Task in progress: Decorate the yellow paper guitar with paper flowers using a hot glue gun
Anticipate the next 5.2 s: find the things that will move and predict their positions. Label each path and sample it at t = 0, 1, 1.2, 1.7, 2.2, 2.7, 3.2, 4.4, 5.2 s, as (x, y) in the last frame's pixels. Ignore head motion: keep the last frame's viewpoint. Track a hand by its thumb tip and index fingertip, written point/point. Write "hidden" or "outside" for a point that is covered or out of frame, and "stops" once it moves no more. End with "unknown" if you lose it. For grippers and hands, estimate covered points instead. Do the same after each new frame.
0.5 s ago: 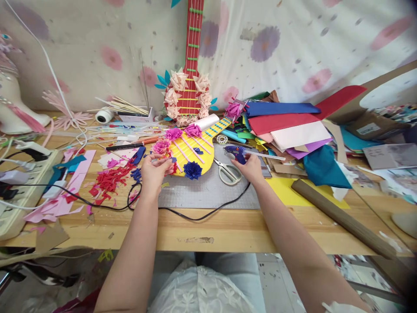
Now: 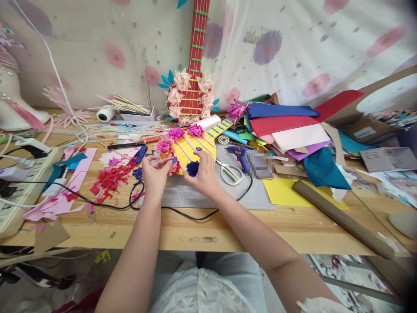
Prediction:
left hand: (172, 161)/(157, 158) (186, 173)/(175, 164) (187, 172)/(176, 164) (188, 168)/(177, 164) (186, 168)/(179, 164) (187, 168)/(180, 165) (176, 156)/(168, 149) (204, 155)/(203, 148) (200, 154)/(195, 145)
right hand: (186, 170)/(192, 153) (193, 167)/(200, 155) (193, 167)/(200, 154) (193, 167)/(200, 154) (193, 167)/(200, 155) (193, 167)/(200, 155) (211, 155)/(211, 153) (206, 154)/(211, 146) (209, 157)/(209, 153)

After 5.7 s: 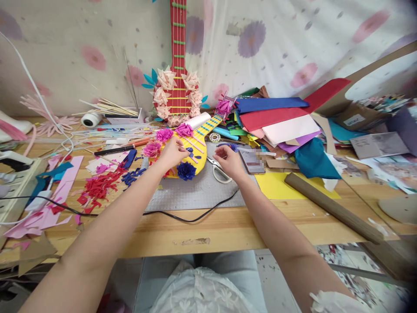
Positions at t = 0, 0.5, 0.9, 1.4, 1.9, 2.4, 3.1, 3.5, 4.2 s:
blue hot glue gun: (231, 148) (229, 150) (221, 145) (213, 151) (212, 152) (213, 152) (231, 142) (225, 147) (228, 148)
small blue paper petal: (191, 155) (190, 156) (188, 156) (188, 155) (188, 155) (188, 155) (191, 154) (192, 154) (199, 155)
left hand: (189, 155)/(182, 146) (187, 156)/(181, 147) (187, 156)/(179, 146) (186, 156)/(179, 146) (187, 156)/(179, 146) (188, 156)/(179, 146) (190, 153)/(183, 146) (190, 155)/(185, 145) (196, 156)/(201, 142)
right hand: (214, 156)/(216, 154) (224, 155)/(231, 156) (218, 151)/(219, 156) (209, 158)/(212, 160) (209, 158)/(211, 159) (209, 159)/(212, 159) (226, 145)/(228, 154) (220, 150)/(225, 152) (202, 161)/(201, 149)

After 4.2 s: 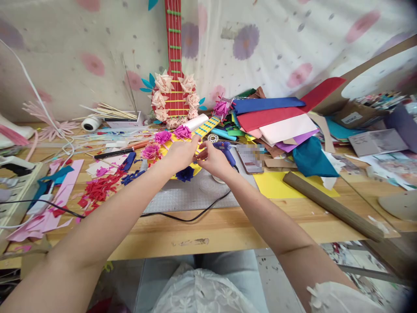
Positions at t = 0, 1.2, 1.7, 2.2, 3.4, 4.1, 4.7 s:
small blue paper petal: (197, 156) (199, 165) (192, 169) (189, 170) (188, 169) hidden hidden
left hand: (194, 157)/(198, 143) (190, 173)/(191, 176) (184, 170)/(186, 172) (184, 171)/(186, 173) (184, 170)/(185, 172) (175, 162)/(181, 152) (143, 159)/(141, 156)
right hand: (199, 162)/(198, 151) (202, 165)/(202, 163) (194, 169)/(194, 168) (192, 170)/(191, 169) (190, 173)/(190, 167) (200, 169)/(203, 162) (207, 161)/(209, 162)

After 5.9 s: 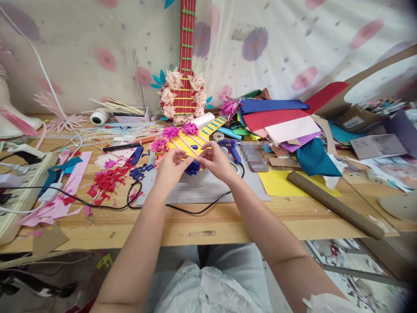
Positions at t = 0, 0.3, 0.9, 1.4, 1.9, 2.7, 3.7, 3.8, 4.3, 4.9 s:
blue hot glue gun: (229, 145) (229, 145) (229, 145) (231, 141) (201, 146) (190, 146) stops
small blue paper petal: (197, 157) (192, 161) (179, 159) (175, 161) (169, 158) (165, 158) stops
left hand: (192, 157)/(185, 153) (193, 163)/(185, 157) (179, 157)/(163, 157) (174, 160)/(157, 161) (166, 158)/(151, 160) stops
right hand: (195, 159)/(203, 150) (190, 160)/(197, 151) (235, 155)/(242, 154) (228, 146)/(230, 148) (198, 152)/(206, 160) (187, 153)/(193, 157) stops

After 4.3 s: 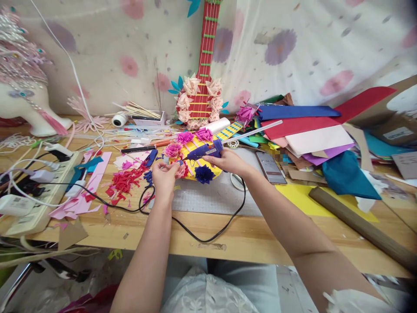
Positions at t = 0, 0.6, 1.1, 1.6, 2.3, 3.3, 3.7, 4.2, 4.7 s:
blue hot glue gun: (205, 151) (205, 151) (205, 153) (244, 140) (246, 155) stops
small blue paper petal: (180, 163) (180, 163) (180, 163) (180, 160) (201, 156) (205, 156) (204, 158) (210, 156) (204, 162)
left hand: (178, 162)/(164, 164) (178, 163)/(164, 164) (177, 162)/(163, 164) (178, 160)/(164, 161) (201, 159)/(193, 144) (204, 159)/(205, 142) (201, 157)/(202, 142) (201, 162)/(203, 155) (211, 183)/(212, 173)
right hand: (202, 158)/(208, 163) (202, 159)/(208, 164) (203, 161)/(208, 164) (237, 145)/(240, 156) (244, 163)/(254, 161) (210, 159)/(208, 152) (206, 160)/(207, 151) (211, 156)/(213, 151) (205, 162)/(207, 158)

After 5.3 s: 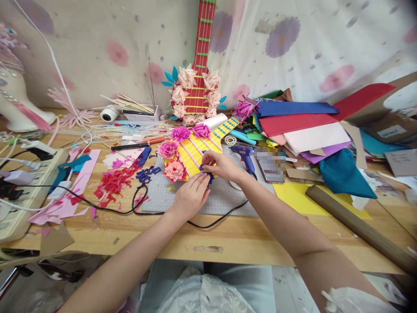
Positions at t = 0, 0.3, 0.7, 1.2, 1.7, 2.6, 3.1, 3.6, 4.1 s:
left hand: (208, 189)/(212, 177) (207, 190)/(211, 179) (206, 190)/(211, 179) (205, 189)/(210, 179) (205, 188)/(210, 178) (169, 147)/(169, 139) (148, 148)/(147, 144) (149, 159)/(147, 155) (145, 156)/(144, 153)
right hand: (203, 168)/(204, 165) (203, 170)/(204, 167) (206, 170)/(204, 165) (215, 172)/(206, 165) (214, 172)/(208, 164) (223, 161)/(224, 165) (226, 159)/(223, 170) (221, 166)/(223, 164) (223, 164)/(223, 165)

